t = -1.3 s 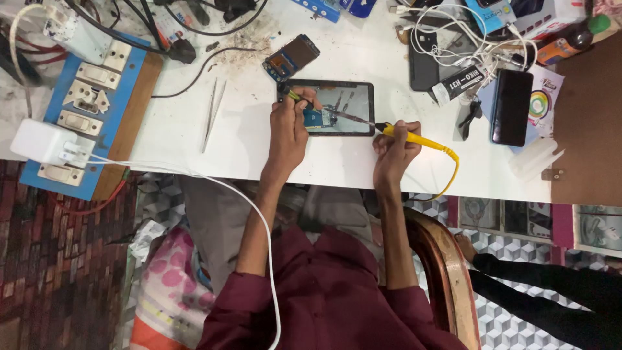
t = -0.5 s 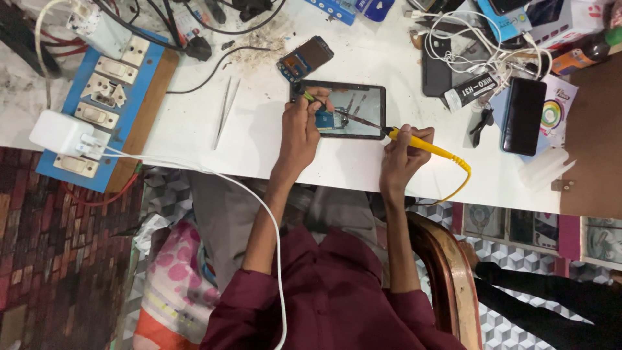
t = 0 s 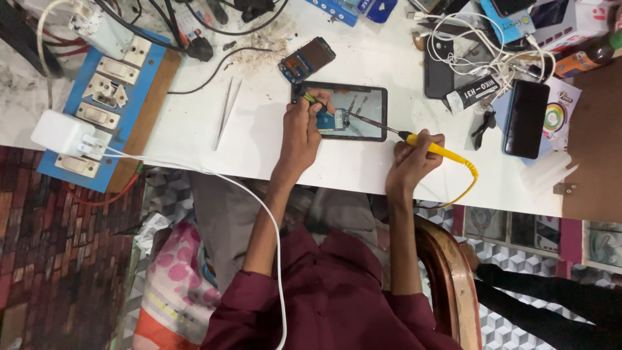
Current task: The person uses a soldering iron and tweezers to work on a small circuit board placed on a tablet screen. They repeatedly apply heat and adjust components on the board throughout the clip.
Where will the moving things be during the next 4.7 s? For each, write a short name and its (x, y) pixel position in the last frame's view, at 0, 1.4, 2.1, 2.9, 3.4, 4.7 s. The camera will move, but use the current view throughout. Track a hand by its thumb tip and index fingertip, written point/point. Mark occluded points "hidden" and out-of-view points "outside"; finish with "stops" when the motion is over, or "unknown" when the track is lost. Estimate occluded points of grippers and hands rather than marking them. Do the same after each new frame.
yellow soldering iron: (424, 144) (421, 138) (438, 125) (423, 136) (421, 138) (419, 141)
right hand: (427, 129)/(422, 145) (407, 122)/(411, 141) (438, 106)/(431, 120) (420, 123)/(415, 138) (419, 122)/(418, 136) (418, 125)/(415, 141)

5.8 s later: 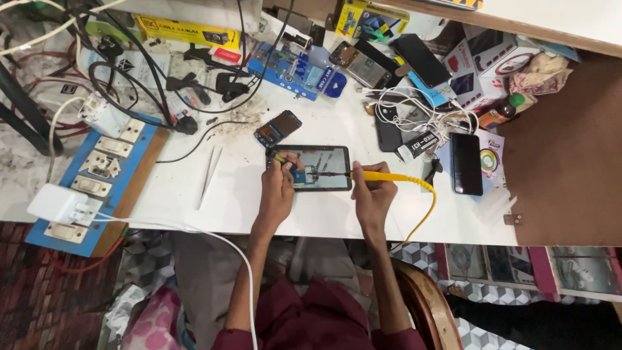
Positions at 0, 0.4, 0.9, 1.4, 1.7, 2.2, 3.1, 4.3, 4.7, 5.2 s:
yellow soldering iron: (371, 175) (380, 178) (376, 184) (375, 184) (375, 184) (382, 187) (381, 189) (378, 190) (377, 189) (374, 187)
right hand: (357, 164)/(361, 175) (381, 170)/(372, 170) (370, 172)/(372, 181) (363, 174)/(371, 183) (365, 173)/(373, 183) (371, 176)/(379, 184) (369, 178)/(379, 187) (368, 179)/(377, 187) (365, 178)/(376, 187) (360, 175)/(372, 185)

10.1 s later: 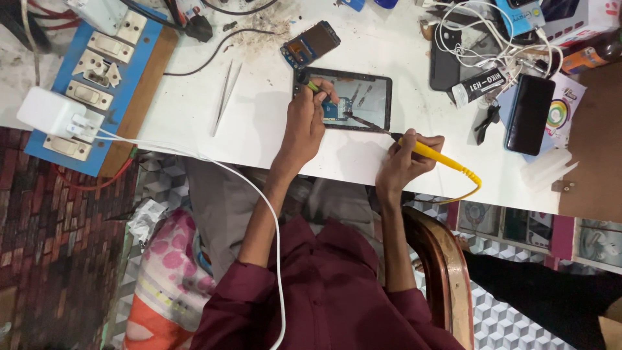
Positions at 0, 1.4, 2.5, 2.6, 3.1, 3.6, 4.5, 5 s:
right hand: (412, 129)/(416, 141) (403, 120)/(409, 136) (417, 124)/(415, 135) (417, 125)/(415, 134) (414, 127)/(415, 138) stops

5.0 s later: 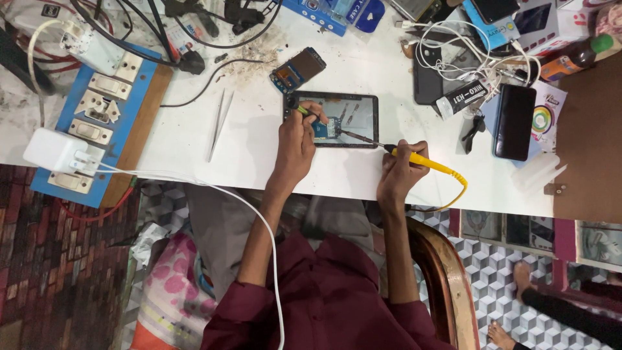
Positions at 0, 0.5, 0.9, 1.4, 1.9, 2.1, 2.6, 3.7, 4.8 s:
right hand: (403, 140)/(408, 153) (399, 137)/(400, 150) (400, 137)/(401, 150) (399, 137)/(402, 150) (397, 137)/(398, 149) (402, 139)/(405, 152) (399, 138)/(402, 150) (392, 137)/(394, 148) (390, 137)/(397, 150)

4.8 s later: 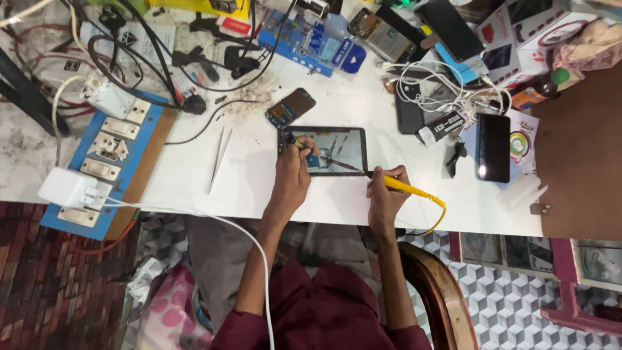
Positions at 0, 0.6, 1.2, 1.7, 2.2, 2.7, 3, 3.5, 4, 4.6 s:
yellow soldering iron: (390, 181) (397, 180) (403, 181) (393, 176) stops
left hand: (303, 150)/(308, 151) (302, 152)/(309, 149) (303, 150)/(308, 149) (303, 150)/(309, 148) (300, 149)/(309, 146) (305, 147)/(312, 143) (305, 144)/(312, 140) (303, 149)/(310, 145) stops
right hand: (378, 167)/(385, 178) (389, 166)/(389, 174) (395, 166)/(396, 176) (383, 164)/(387, 173) stops

